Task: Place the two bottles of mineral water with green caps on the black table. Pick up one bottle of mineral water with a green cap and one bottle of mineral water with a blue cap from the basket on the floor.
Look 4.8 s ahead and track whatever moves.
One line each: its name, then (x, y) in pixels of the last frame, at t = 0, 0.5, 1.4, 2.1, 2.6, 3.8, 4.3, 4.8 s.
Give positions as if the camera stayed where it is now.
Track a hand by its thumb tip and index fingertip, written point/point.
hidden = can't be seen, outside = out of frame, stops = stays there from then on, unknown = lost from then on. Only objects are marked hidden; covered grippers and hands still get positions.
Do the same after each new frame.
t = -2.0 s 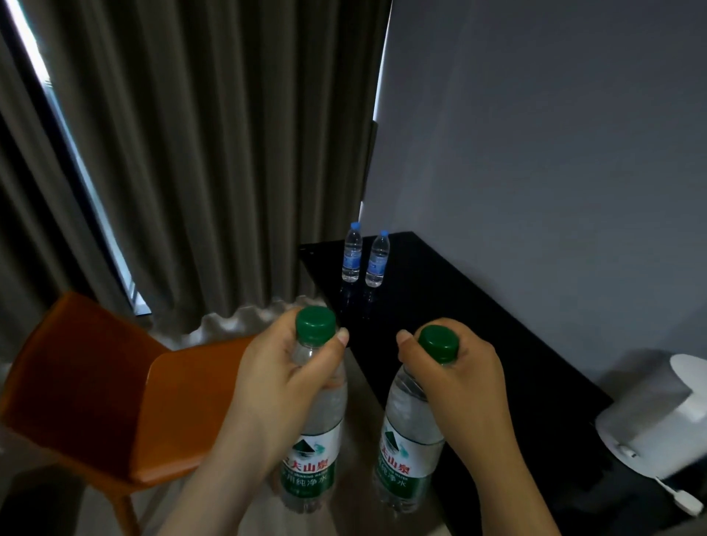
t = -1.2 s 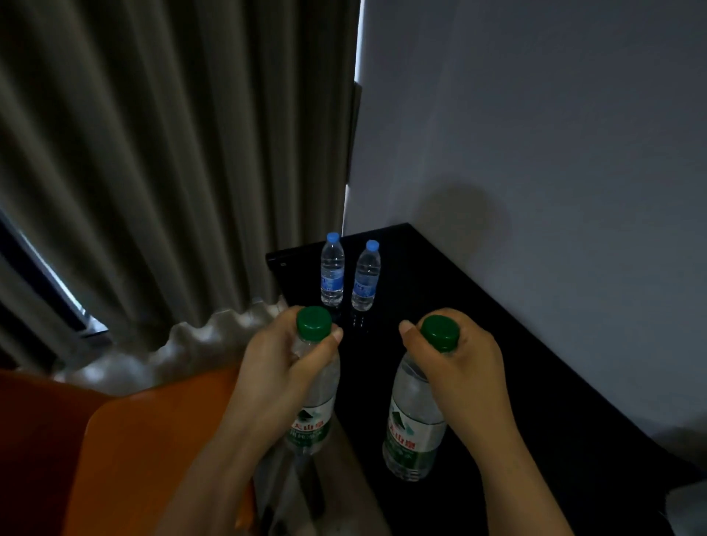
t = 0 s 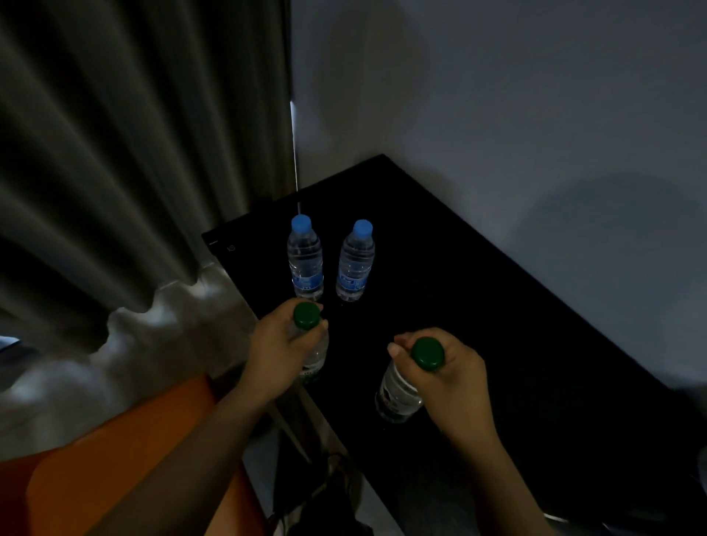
green-capped water bottle: (310, 345) (310, 313) (309, 310) (309, 308) (310, 310) (305, 308) (305, 308) hidden
green-capped water bottle: (403, 385) (393, 361) (366, 307) (359, 301) (363, 301) (363, 301) (363, 301) hidden
left hand: (323, 322)/(323, 311) (319, 290)/(317, 278) (315, 284)/(311, 274) (314, 283)/(310, 274) (314, 284)/(308, 276) (443, 404)/(447, 372) outside outside
right hand: (391, 349)/(397, 347) (380, 328)/(385, 325) (361, 282)/(361, 278) (352, 276)/(357, 268) (372, 316)/(389, 285) (496, 443)/(518, 409) outside unknown

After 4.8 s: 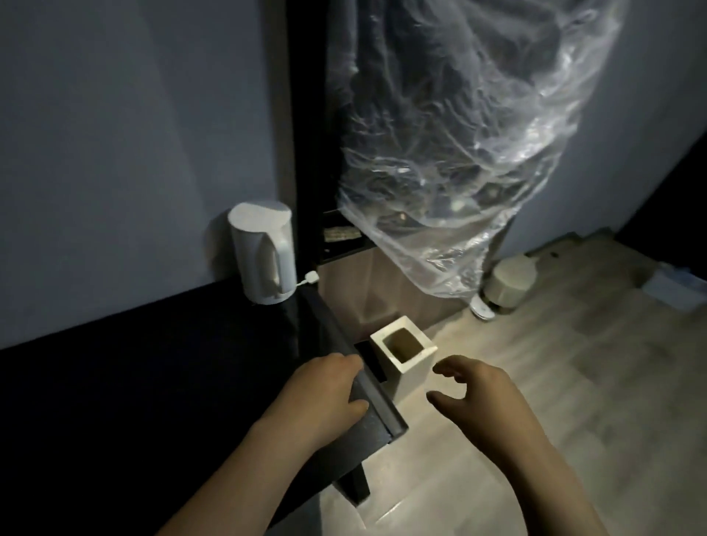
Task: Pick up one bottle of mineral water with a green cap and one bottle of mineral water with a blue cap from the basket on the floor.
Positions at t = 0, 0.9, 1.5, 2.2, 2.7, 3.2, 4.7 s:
left hand: (371, 394)/(364, 367) (635, 415)/(641, 389) outside outside outside outside outside
right hand: (427, 393)/(427, 367) (706, 476)/outside outside outside outside outside outside

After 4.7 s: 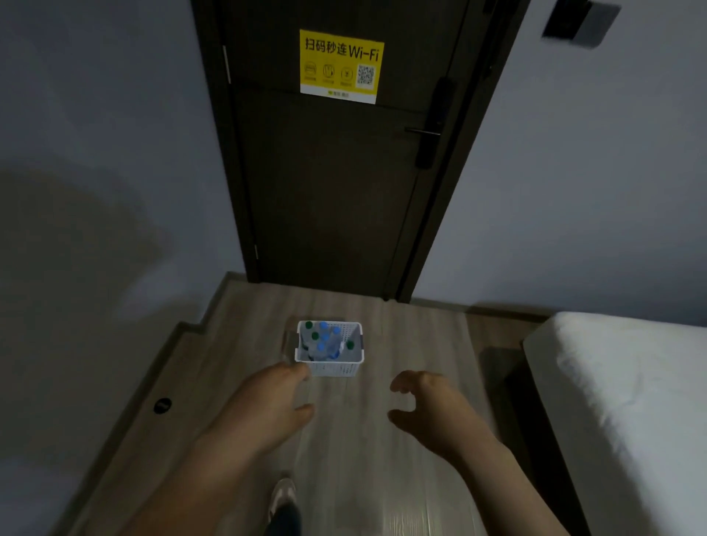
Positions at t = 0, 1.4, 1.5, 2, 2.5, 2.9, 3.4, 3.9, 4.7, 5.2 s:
green-capped water bottle: (315, 340) (315, 340) (315, 340) (315, 340) (315, 340) (315, 340) (314, 342) (314, 342) (313, 330) (316, 302)
blue-capped water bottle: hidden (327, 341) (327, 341) (327, 341) (327, 341) (327, 341) (331, 342) (332, 342) (329, 330) (335, 298)
left hand: (319, 399)/(313, 371) (325, 280)/(322, 276) (323, 288)/(320, 286) (316, 327)/(314, 322) (312, 338)/(312, 331) (314, 340)/(313, 332) (317, 340)/(316, 336) (320, 338)/(318, 337) (319, 321)/(318, 319) (320, 286)/(320, 287)
right hand: (387, 412)/(386, 383) (365, 288)/(366, 282) (361, 296)/(363, 290) (344, 327)/(346, 321) (330, 336)/(331, 327) (325, 341)/(325, 334) (330, 341)/(330, 333) (332, 339)/(333, 333) (332, 323)/(332, 318) (341, 284)/(341, 281)

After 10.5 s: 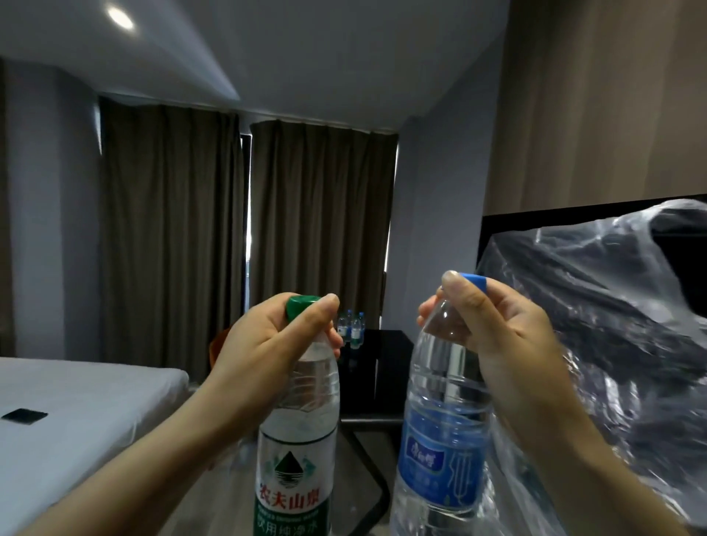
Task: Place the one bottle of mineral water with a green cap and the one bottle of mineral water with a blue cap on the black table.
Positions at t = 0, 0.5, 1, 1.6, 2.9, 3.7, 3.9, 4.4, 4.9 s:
green-capped water bottle: (299, 433) (318, 327) (287, 292) (304, 285) (329, 297) (349, 313) (355, 315) (366, 320) (369, 322)
blue-capped water bottle: (446, 420) (386, 322) (332, 293) (336, 285) (345, 299) (364, 312) (366, 315) (374, 321) (376, 327)
left hand: (332, 303)/(339, 327) (331, 268)/(334, 285) (297, 256)/(301, 269) (312, 262)/(314, 269) (336, 288)/(335, 293) (355, 307)/(354, 310) (361, 309)/(360, 313) (372, 316)/(371, 318) (373, 318)/(373, 320)
right hand: (452, 280)/(431, 304) (388, 258)/(380, 269) (336, 252)/(333, 261) (339, 258)/(338, 264) (348, 288)/(351, 290) (365, 305)/(368, 305) (368, 309)/(372, 309) (376, 318)/(379, 314) (377, 325)/(381, 321)

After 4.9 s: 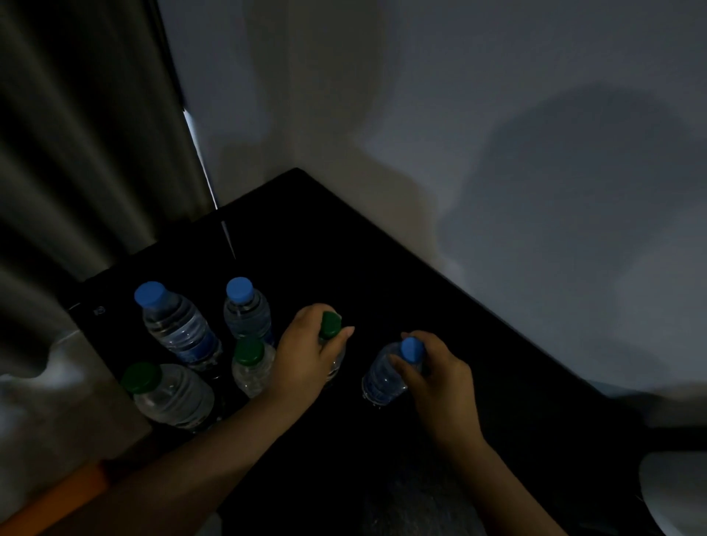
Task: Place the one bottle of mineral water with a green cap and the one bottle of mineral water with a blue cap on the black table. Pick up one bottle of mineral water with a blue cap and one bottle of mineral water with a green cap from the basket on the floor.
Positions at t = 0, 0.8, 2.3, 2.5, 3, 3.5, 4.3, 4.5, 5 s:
green-capped water bottle: (327, 349) (326, 373) hidden hidden hidden hidden hidden hidden hidden
left hand: (346, 324)/(336, 322) (361, 334)/(357, 300) unknown
right hand: (392, 361)/(401, 337) (416, 417)/(425, 379) unknown

